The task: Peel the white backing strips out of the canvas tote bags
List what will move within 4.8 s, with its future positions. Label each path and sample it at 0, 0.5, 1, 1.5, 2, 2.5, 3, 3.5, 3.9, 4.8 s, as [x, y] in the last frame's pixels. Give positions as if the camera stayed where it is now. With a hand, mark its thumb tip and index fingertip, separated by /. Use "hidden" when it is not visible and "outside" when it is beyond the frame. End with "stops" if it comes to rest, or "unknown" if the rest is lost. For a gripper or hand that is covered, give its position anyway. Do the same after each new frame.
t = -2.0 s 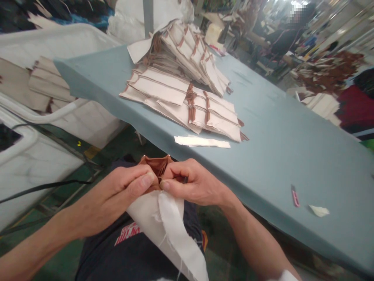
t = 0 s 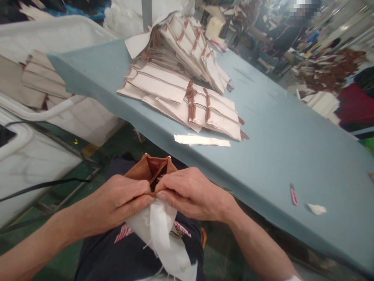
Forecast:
cream canvas tote bag with brown lining: [155, 211] [152, 209] [160, 207] [165, 210] [155, 213] [156, 219] [141, 224] [126, 224] [157, 186] [129, 221]
left hand: [149, 194]/[136, 210] [143, 188]/[132, 202] [166, 191]/[144, 203] [170, 196]/[138, 204] unknown
right hand: [155, 195]/[161, 203] [155, 190]/[160, 196] [161, 190]/[171, 196] [160, 203]/[177, 199] [152, 192]/[162, 194] [145, 200]/[158, 205] [154, 168]/[153, 186] [155, 176]/[164, 183] [159, 157]/[171, 166] [137, 188]/[155, 186]

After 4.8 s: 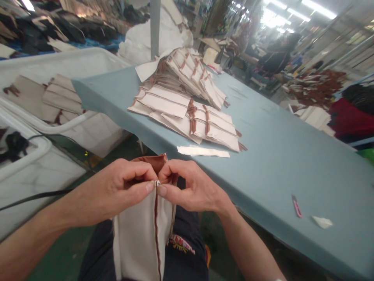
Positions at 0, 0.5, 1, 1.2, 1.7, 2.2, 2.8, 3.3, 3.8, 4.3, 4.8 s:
cream canvas tote bag with brown lining: [144, 219] [136, 225] [138, 222] [137, 222] [134, 223] [135, 223] [137, 224] [136, 222] [142, 223] [140, 223] [150, 220]
left hand: [155, 184]/[148, 201] [151, 191]/[140, 200] [144, 184]/[137, 198] [146, 185]/[137, 198] [143, 187]/[134, 200] [143, 187]/[136, 199] [147, 188]/[138, 200] [147, 188]/[134, 199] [147, 182]/[140, 192] [142, 181]/[133, 191] [148, 176]/[144, 187]
right hand: [152, 190]/[165, 189] [152, 191]/[157, 193] [151, 187]/[156, 191] [148, 188]/[155, 189] [143, 190]/[149, 189] [150, 183]/[148, 188] [158, 181]/[154, 188] [152, 186]/[155, 190] [160, 180]/[160, 186] [157, 179]/[155, 184] [156, 182]/[162, 183]

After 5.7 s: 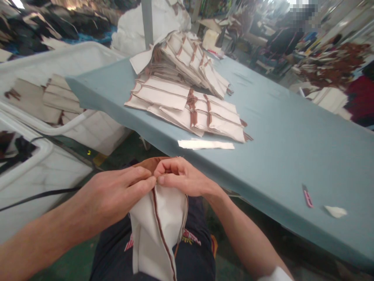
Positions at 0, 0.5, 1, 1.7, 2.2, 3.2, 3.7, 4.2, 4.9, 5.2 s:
cream canvas tote bag with brown lining: [157, 217] [156, 220] [153, 223] [159, 216] [156, 218] [147, 222] [156, 218] [156, 212] [171, 214] [169, 210]
left hand: [140, 185]/[156, 189] [144, 188]/[140, 199] [151, 190]/[139, 194] [165, 179]/[142, 196] [160, 179]/[143, 196] [135, 188]/[117, 211] [131, 177]/[101, 197] [137, 176]/[119, 192] [168, 176]/[168, 186] [165, 174]/[164, 185]
right hand: [154, 184]/[158, 184] [167, 190]/[165, 193] [164, 192]/[165, 193] [161, 191]/[168, 192] [157, 190]/[168, 197] [171, 188]/[179, 187] [190, 168]/[191, 172] [182, 169]/[187, 172] [169, 180]/[181, 179] [164, 179]/[176, 177]

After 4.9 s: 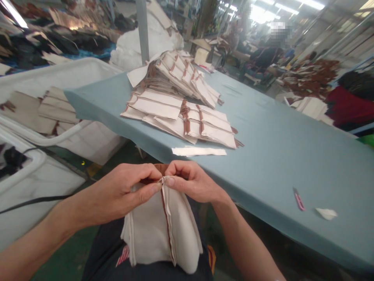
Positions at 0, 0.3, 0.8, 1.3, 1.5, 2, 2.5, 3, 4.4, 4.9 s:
cream canvas tote bag with brown lining: [162, 219] [160, 215] [155, 214] [152, 216] [151, 216] [151, 218] [149, 219] [149, 221] [141, 222] [137, 221]
left hand: [160, 182]/[160, 192] [157, 181]/[157, 192] [154, 175]/[146, 193] [152, 178]/[143, 195] [153, 180]/[143, 197] [157, 187]/[148, 199] [152, 189]/[145, 199] [155, 191]/[146, 204] [139, 196]/[134, 207] [137, 191]/[135, 201]
right hand: [159, 185]/[172, 185] [155, 185]/[168, 184] [141, 197]/[162, 183] [156, 187]/[161, 186] [157, 189]/[162, 189] [148, 196]/[163, 192] [150, 193]/[161, 192] [145, 202]/[162, 196] [137, 204]/[153, 203] [148, 196]/[155, 198]

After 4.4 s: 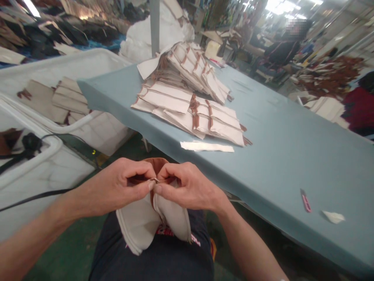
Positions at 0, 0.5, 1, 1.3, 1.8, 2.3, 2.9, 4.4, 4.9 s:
cream canvas tote bag with brown lining: [154, 206] [151, 205] [167, 202] [171, 202] [168, 202] [160, 200] [160, 203] [155, 205] [155, 205]
left hand: [152, 183]/[146, 193] [151, 177]/[148, 187] [153, 175]/[164, 184] [153, 179]/[169, 183] [150, 182]/[157, 184] [154, 178]/[142, 188] [152, 183]/[150, 192] unknown
right hand: [152, 189]/[166, 190] [160, 183]/[167, 185] [163, 183]/[175, 183] [168, 182]/[175, 184] [168, 188]/[175, 190] [166, 187]/[169, 189] [165, 188]/[169, 190] [166, 179]/[168, 189] [162, 190]/[162, 197]

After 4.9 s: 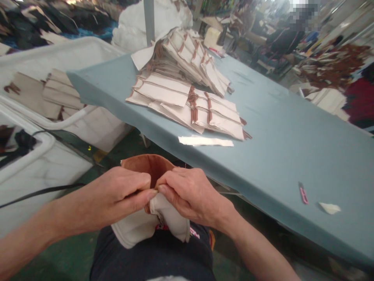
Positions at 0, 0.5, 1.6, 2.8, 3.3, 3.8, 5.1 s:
cream canvas tote bag with brown lining: [151, 203] [151, 203] [152, 187] [158, 196] [156, 197] [159, 204] [154, 190]
left hand: [152, 189]/[133, 207] [164, 175]/[148, 203] unknown
right hand: [157, 188]/[158, 194] [158, 179]/[171, 183] [158, 182]/[173, 183] [148, 188]/[168, 182] [159, 181]/[166, 183] [141, 179]/[172, 183] [161, 188]/[164, 194]

